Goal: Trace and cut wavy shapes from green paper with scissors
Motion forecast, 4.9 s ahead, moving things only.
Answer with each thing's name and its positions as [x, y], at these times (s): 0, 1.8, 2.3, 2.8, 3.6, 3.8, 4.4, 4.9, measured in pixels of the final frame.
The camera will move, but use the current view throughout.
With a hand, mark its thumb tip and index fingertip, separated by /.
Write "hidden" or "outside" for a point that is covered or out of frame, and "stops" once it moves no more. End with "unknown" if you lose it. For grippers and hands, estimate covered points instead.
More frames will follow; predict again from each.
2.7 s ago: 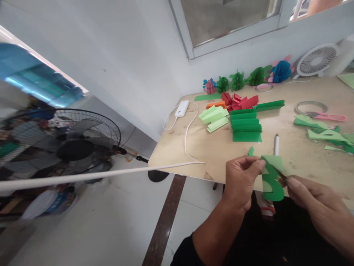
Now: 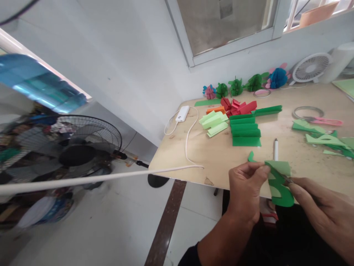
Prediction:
thread snip scissors: [287, 180] hidden [287, 177] [288, 177] [287, 178] [287, 177] [284, 172] [285, 172]
left hand: [273, 165]/[271, 167] [274, 162]/[273, 166] [274, 161]/[272, 165] [277, 160]/[274, 166] [276, 162]/[273, 166] [278, 162]/[273, 164] [273, 163]/[272, 165] [277, 163]/[273, 164]

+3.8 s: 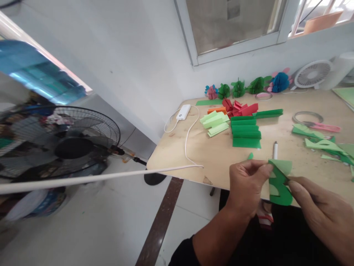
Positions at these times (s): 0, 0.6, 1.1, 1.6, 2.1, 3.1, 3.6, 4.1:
thread snip scissors: [287, 179] [284, 174] [285, 174] [288, 173] [289, 174] [292, 175] [292, 175] [294, 174]
left hand: [279, 163]/[274, 166] [275, 165]/[273, 166] [278, 164]/[274, 165] [286, 163]/[281, 166] [283, 163]/[281, 166] [298, 169]/[285, 171] [299, 168]/[285, 172] [294, 168]/[280, 170]
right hand: [288, 184]/[280, 187] [287, 181]/[279, 182] [284, 178]/[277, 184] [291, 180]/[282, 184] [292, 179]/[283, 179] [292, 179]/[290, 194] [293, 180]/[286, 190] [297, 178]/[292, 193]

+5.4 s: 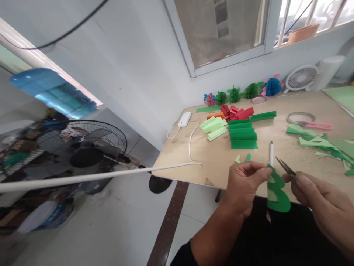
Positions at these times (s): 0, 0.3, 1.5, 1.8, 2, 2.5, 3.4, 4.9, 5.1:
thread snip scissors: [291, 173] [293, 179] [298, 173] [299, 176] [300, 179] [299, 176] [278, 167] [282, 169] [281, 169]
wavy dark green paper template on light green paper: [277, 191] [273, 187] [280, 187] [282, 192] [283, 194] [285, 196] [264, 178] [262, 172] [262, 173]
left hand: [279, 169]/[272, 170] [272, 167]/[268, 170] [276, 180]/[273, 183] [281, 186]/[275, 188] [282, 187]/[276, 192] [284, 188]/[278, 193] [259, 173]/[256, 178] [258, 166]/[255, 174] [255, 165]/[255, 174]
right hand: [292, 180]/[294, 197] [277, 186]/[275, 184] [276, 182]/[280, 181] [278, 187]/[280, 185] [280, 189]/[282, 185] [282, 195]/[284, 191] [265, 176]/[268, 180] [269, 181]/[274, 184] [268, 181]/[274, 184]

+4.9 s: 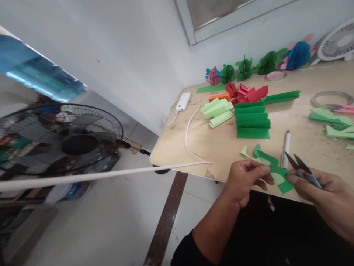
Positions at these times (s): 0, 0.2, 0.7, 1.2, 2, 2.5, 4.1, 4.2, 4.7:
thread snip scissors: [304, 170] [303, 171] [303, 171] [301, 168] [291, 183] [307, 160] hidden [295, 186] [282, 179]
wavy dark green paper template on light green paper: [277, 172] [277, 173] [277, 174] [272, 170] [259, 148] [267, 156] [260, 150] [261, 148] [263, 148]
left hand: [275, 168]/[268, 174] [272, 166]/[268, 174] [276, 171]/[268, 176] [269, 166]/[263, 173] [256, 147]/[256, 157] [265, 154]/[265, 166] [258, 149]/[257, 159] [258, 148]/[258, 159] [261, 147]/[260, 160]
right hand: [284, 184]/[289, 186] [284, 183]/[290, 185] [285, 185]/[290, 186] [286, 180]/[289, 181] [290, 181]/[284, 192] [285, 164]/[288, 171] unknown

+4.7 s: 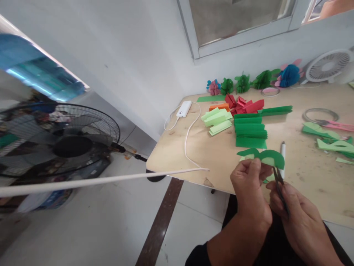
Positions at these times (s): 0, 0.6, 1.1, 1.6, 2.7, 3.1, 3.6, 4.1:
thread snip scissors: [280, 188] [278, 182] [281, 180] stops
right hand: [281, 183]/[282, 210] [279, 182]/[280, 207] [282, 178]/[283, 205] [283, 177]/[282, 204] [282, 175]/[282, 204] stops

